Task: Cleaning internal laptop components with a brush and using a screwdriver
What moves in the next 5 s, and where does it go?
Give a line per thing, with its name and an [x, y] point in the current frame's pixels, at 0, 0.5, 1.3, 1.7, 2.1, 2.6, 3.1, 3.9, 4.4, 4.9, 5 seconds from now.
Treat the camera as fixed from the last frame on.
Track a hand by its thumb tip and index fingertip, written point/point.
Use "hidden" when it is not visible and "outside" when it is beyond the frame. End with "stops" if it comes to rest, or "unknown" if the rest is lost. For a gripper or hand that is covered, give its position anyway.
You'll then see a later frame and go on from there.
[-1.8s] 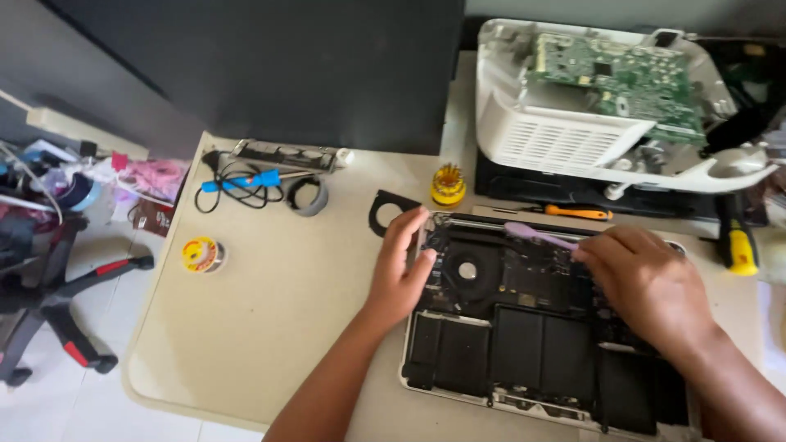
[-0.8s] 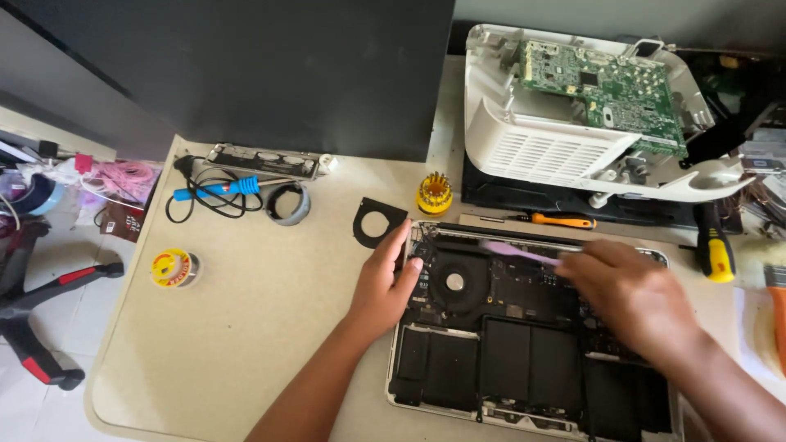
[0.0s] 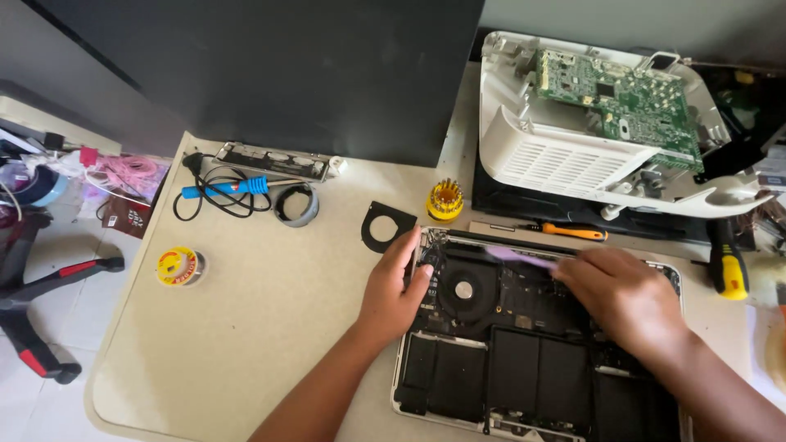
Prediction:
lilac toothbrush: [534, 260] [545, 266] [517, 254] [536, 260] [516, 275] [541, 312] [488, 277] [485, 279] [531, 317] [448, 309] [450, 311]
left hand: [427, 266]/[418, 227] [429, 268]/[420, 229] [428, 267]/[419, 229] [428, 267]/[420, 229] [428, 267]/[419, 227] [429, 266]/[418, 227] [435, 271]/[441, 248] [429, 269]/[437, 246] stops
right hand: [559, 277]/[563, 270] [569, 282]/[572, 269] [544, 271]/[545, 263] [569, 279]/[567, 267] [559, 295]/[535, 272] [581, 339]/[565, 321] [522, 298]/[506, 278] [521, 301]/[506, 283] [584, 341]/[554, 321] [512, 323]/[468, 310] [509, 322]/[469, 313]

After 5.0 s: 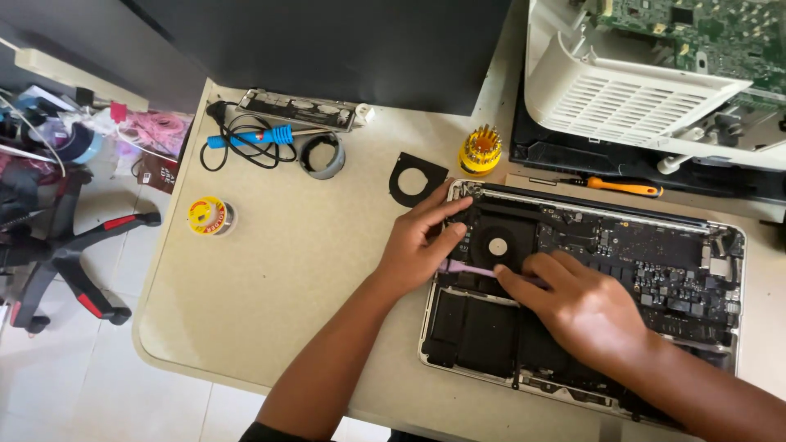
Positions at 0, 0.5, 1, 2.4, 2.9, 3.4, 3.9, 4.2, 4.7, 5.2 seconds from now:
lilac toothbrush: [481, 270] [593, 275] [683, 315] [488, 285] [534, 289] [564, 276] [524, 232] [527, 208] [519, 238] [515, 247]
left hand: [462, 226]/[468, 198] [464, 235]/[469, 201] [461, 235]/[470, 202] [465, 234]/[469, 199] [454, 230]/[471, 198] [447, 229]/[468, 190] [447, 231]/[464, 183] [448, 229]/[460, 177] [442, 227]/[461, 196] [444, 219]/[458, 197]
right hand: [544, 284]/[502, 273] [643, 300]/[620, 276] [740, 342]/[713, 317] [543, 290]/[508, 280] [590, 305]/[558, 286] [615, 290]/[591, 273] [571, 245]/[549, 231] [563, 226]/[553, 211] [558, 256]/[540, 240] [554, 262]/[535, 244]

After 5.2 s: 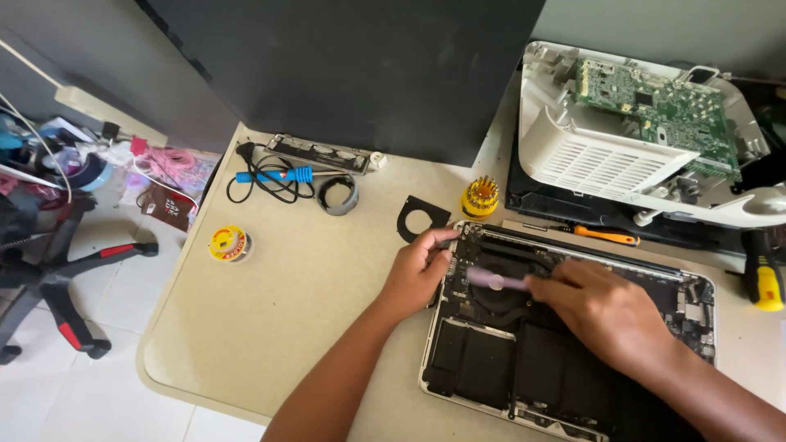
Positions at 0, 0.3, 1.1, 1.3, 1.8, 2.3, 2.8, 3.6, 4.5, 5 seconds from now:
lilac toothbrush: [511, 282] [496, 234] [480, 301] [480, 340] [480, 413] [518, 350] [580, 388] outside [591, 379] [585, 384]
left hand: [447, 255]/[460, 236] [451, 260]/[447, 251] [440, 263]/[450, 235] [453, 272]/[448, 233] [451, 272]/[447, 232] [450, 272]/[448, 230] [451, 262]/[444, 229] [530, 365]/[547, 313] [518, 384]/[543, 297] [517, 391]/[548, 312]
right hand: [546, 297]/[529, 280] [529, 240]/[517, 250] [526, 308]/[500, 293] [516, 350]/[502, 341] [524, 403]/[496, 402] [565, 366]/[545, 349] [628, 408]/[606, 398] outside [614, 424]/[615, 346] [612, 418]/[616, 344]

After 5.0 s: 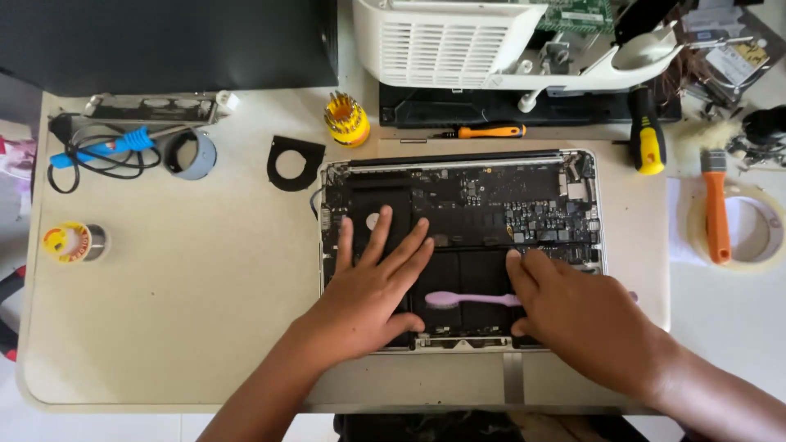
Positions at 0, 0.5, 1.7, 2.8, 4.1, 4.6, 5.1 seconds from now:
lilac toothbrush: [489, 300] [491, 299] [605, 371] [588, 316] [636, 249] [571, 221] [582, 206]
left hand: [422, 325]/[433, 240] [424, 334]/[432, 242] [496, 345]/[526, 329] [513, 347]/[519, 341] [506, 345]/[524, 338] [505, 358]/[528, 339] [504, 352]/[523, 345]
right hand: [517, 325]/[514, 253] [520, 337]/[521, 258] [593, 362]/[586, 319] [604, 331]/[586, 291] [620, 277]/[646, 224] [578, 243]/[595, 235] [578, 237]/[606, 232]

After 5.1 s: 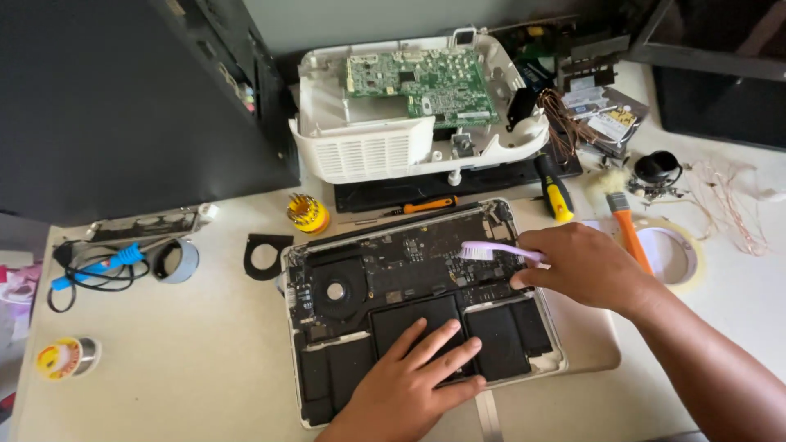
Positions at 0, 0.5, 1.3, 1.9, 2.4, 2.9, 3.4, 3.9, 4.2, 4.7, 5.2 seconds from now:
lilac toothbrush: [513, 250] [559, 273] [583, 364] [572, 362] [567, 366] [546, 300] [534, 283] [541, 286] [543, 291] [529, 265] [578, 312]
opened laptop with exposed internals: [415, 307] [415, 299] [411, 294] [412, 297] [411, 297] [415, 303] [401, 287] [407, 279] [409, 276] [406, 274] [412, 274]
left hand: [462, 393]/[479, 383] [484, 388]/[479, 381] [505, 397]/[517, 297] [494, 402]/[515, 297] [489, 406]/[515, 299] [499, 401]/[517, 300] [499, 369]/[503, 272] [500, 358]/[506, 261] [501, 355]/[505, 260] [497, 358]/[500, 260] [495, 362]/[502, 264]
right hand: [516, 278]/[538, 270] [590, 288]/[577, 273] [635, 366]/[589, 355] [606, 363]/[568, 354] [619, 368]/[572, 358] [614, 378]/[564, 313] [564, 356]/[542, 295] [577, 352]/[552, 291] [615, 380]/[554, 305] [556, 332]/[541, 279] [624, 354]/[599, 306]

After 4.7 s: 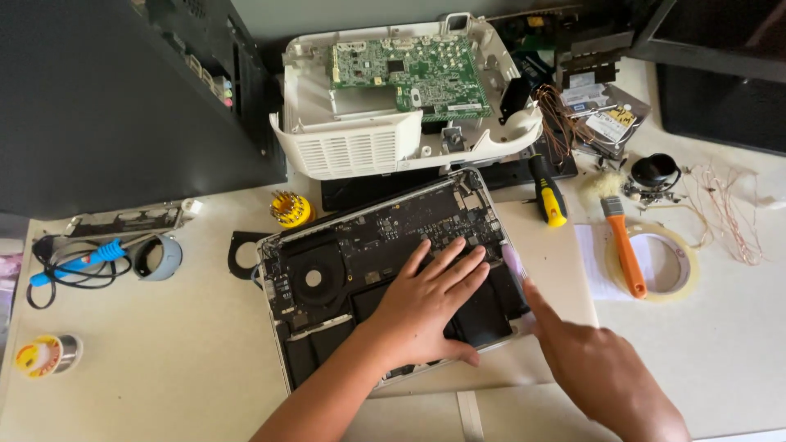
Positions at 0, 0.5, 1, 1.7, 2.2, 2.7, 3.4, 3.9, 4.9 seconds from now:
lilac toothbrush: [517, 270] [565, 318] [561, 367] [375, 286] [383, 325] [453, 260] [440, 309] [444, 315] [469, 248]
opened laptop with exposed internals: [391, 277] [397, 277] [397, 285] [382, 294] [375, 292] [381, 289] [407, 286] [409, 284] [397, 285]
left hand: [480, 365]/[487, 265] [478, 369]/[488, 269] [402, 382]/[397, 312] [360, 391]/[357, 373] [356, 387]/[358, 379] [375, 400]/[359, 386] [384, 384]/[344, 320] [383, 382]/[345, 316] [459, 374]/[478, 348]
right hand: [541, 339]/[529, 285] [609, 362]/[587, 313] [593, 376]/[599, 386] [423, 293]/[381, 280] [425, 315]/[392, 312] [466, 296]/[449, 253] [471, 340]/[454, 273] [474, 341]/[455, 274] [509, 274]/[480, 241]

